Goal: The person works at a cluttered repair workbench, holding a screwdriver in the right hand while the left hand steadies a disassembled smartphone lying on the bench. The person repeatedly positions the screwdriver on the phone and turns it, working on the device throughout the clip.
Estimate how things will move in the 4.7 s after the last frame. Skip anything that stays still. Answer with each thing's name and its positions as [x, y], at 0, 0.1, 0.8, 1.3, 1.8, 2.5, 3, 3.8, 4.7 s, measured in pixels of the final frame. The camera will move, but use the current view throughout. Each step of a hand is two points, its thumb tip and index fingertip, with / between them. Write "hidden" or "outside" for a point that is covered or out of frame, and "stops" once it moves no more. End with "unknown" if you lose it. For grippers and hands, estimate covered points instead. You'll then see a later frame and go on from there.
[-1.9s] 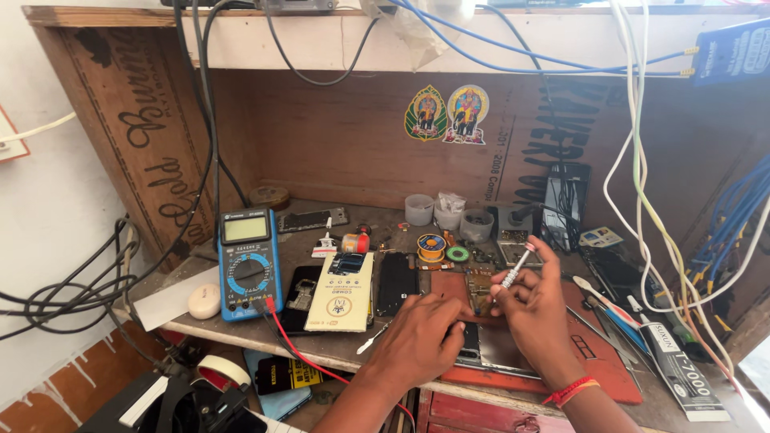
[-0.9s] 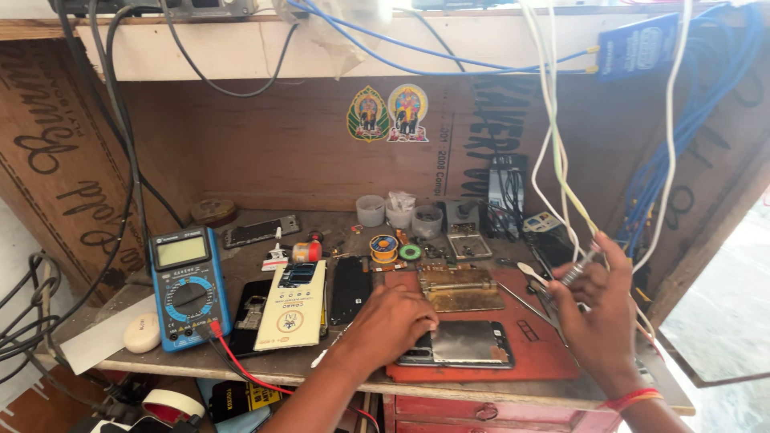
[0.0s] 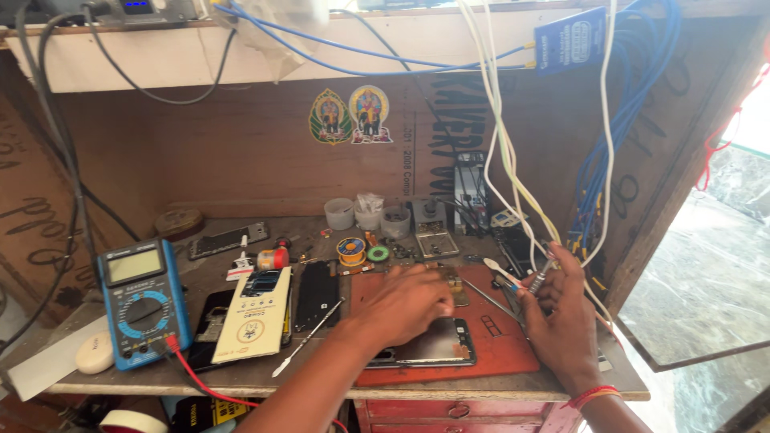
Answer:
left hand: [444, 312]/[443, 313] [461, 313]/[460, 312] [429, 331]/[430, 310] [440, 305]/[456, 297] [417, 377]/[414, 325] [421, 368]/[417, 323] [433, 365]/[428, 318] [461, 330]/[458, 328] [447, 346]/[440, 336]

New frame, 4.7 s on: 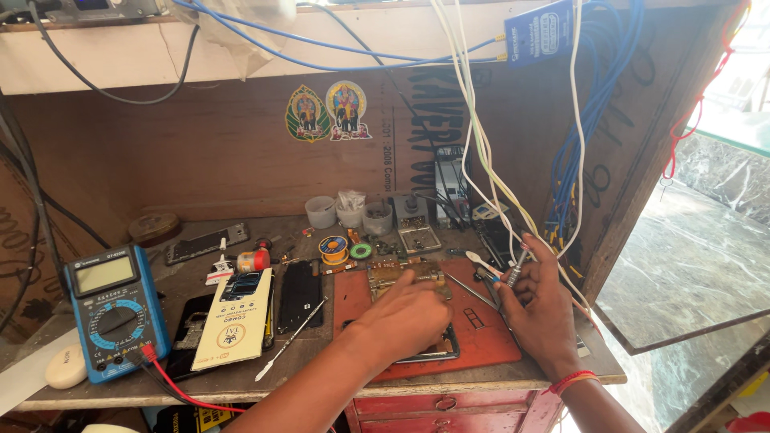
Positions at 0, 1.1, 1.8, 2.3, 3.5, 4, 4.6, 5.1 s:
left hand: [433, 340]/[426, 330] [443, 293]/[443, 292] [427, 311]/[425, 312] [438, 312]/[435, 316] [432, 303]/[438, 307] [432, 311]/[433, 310] [457, 293]/[457, 283] [424, 333]/[428, 325]

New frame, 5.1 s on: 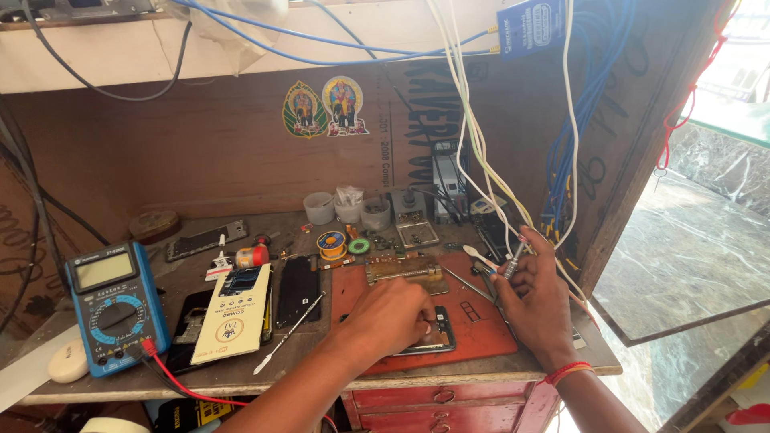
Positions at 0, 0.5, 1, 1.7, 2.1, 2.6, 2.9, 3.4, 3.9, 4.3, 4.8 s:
silver precision screwdriver: [510, 266] [511, 265] [511, 266] [512, 266] [512, 265] [517, 262] [525, 259] [397, 289] [385, 300] [365, 303] [378, 300]
left hand: [422, 327]/[426, 319] [431, 343]/[416, 296] [418, 360]/[406, 305] [419, 354]/[403, 312] [422, 361]/[410, 308] [350, 312]/[347, 310] [354, 346]/[354, 328] [352, 340]/[348, 320] [355, 341]/[354, 315] stops
right hand: [495, 278]/[526, 228] [496, 277]/[527, 228] [497, 277]/[526, 228] [497, 277]/[525, 228] [496, 277]/[526, 227] [503, 274]/[532, 227] [509, 269]/[545, 224] [389, 305]/[404, 253] [376, 320]/[389, 262] [361, 320]/[362, 264] [370, 320]/[378, 262]

